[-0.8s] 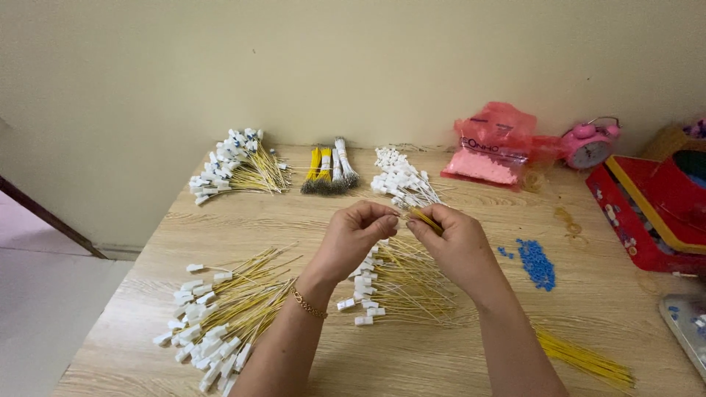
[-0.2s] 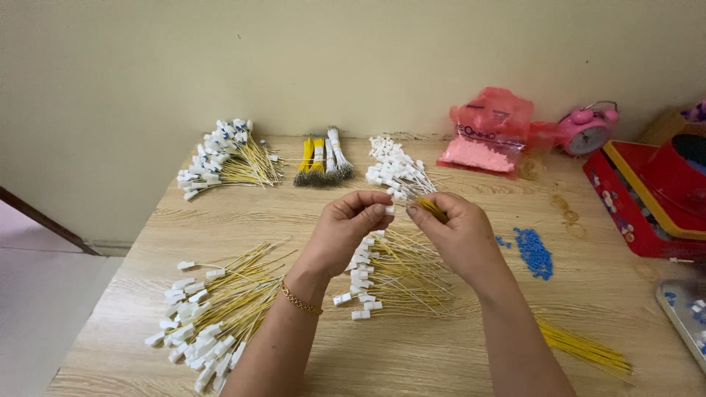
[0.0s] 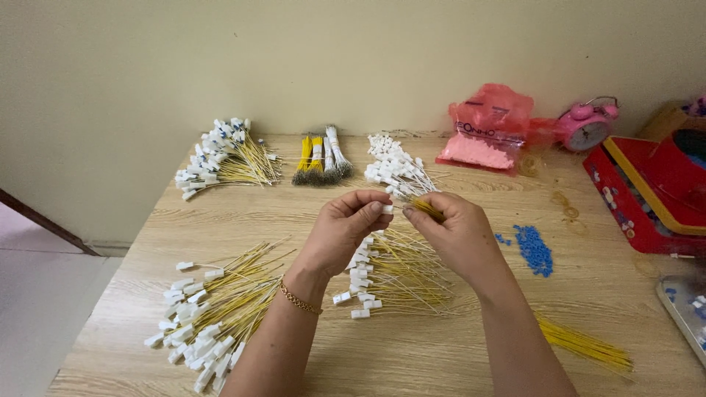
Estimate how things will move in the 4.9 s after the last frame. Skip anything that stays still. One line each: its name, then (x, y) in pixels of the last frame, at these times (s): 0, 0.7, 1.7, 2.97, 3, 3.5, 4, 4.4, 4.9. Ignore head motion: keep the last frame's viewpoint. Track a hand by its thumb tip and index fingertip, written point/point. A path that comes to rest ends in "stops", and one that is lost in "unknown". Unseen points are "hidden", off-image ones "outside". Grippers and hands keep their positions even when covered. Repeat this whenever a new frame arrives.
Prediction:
bunch of yellow wires: (425, 206) (419, 203) (501, 162) (426, 206) (426, 206) (432, 200) (425, 202) (419, 206) (502, 164)
white connector with wire: (387, 208) (387, 211) (375, 217) hidden hidden hidden hidden hidden hidden
right hand: (410, 218)/(411, 218) (413, 217)/(407, 215) (489, 170)/(484, 160) (413, 215)/(411, 209) (412, 216)/(410, 209) (416, 216)/(414, 210) (415, 213)/(410, 217) (411, 215)/(409, 223) (497, 165)/(490, 174)

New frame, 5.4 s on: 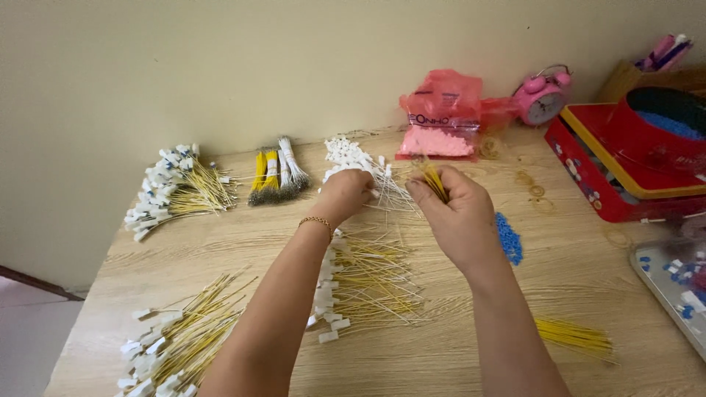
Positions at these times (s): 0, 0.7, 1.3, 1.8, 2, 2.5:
bunch of yellow wires: (435, 182) (424, 188) (377, 209) (375, 212) (368, 212) (367, 211)
white connector with wire: (374, 194) (384, 181) (341, 216) (342, 220) (336, 217) (345, 223)
left hand: (367, 197)/(369, 191) (378, 188)/(381, 181) (325, 209)/(342, 204) (325, 213)/(343, 208) (320, 209)/(338, 207) (335, 218)/(346, 216)
right hand: (411, 188)/(411, 189) (399, 196)/(401, 199) (357, 221)/(359, 220) (359, 220)/(361, 229) (356, 222)/(353, 229) (355, 223)/(364, 235)

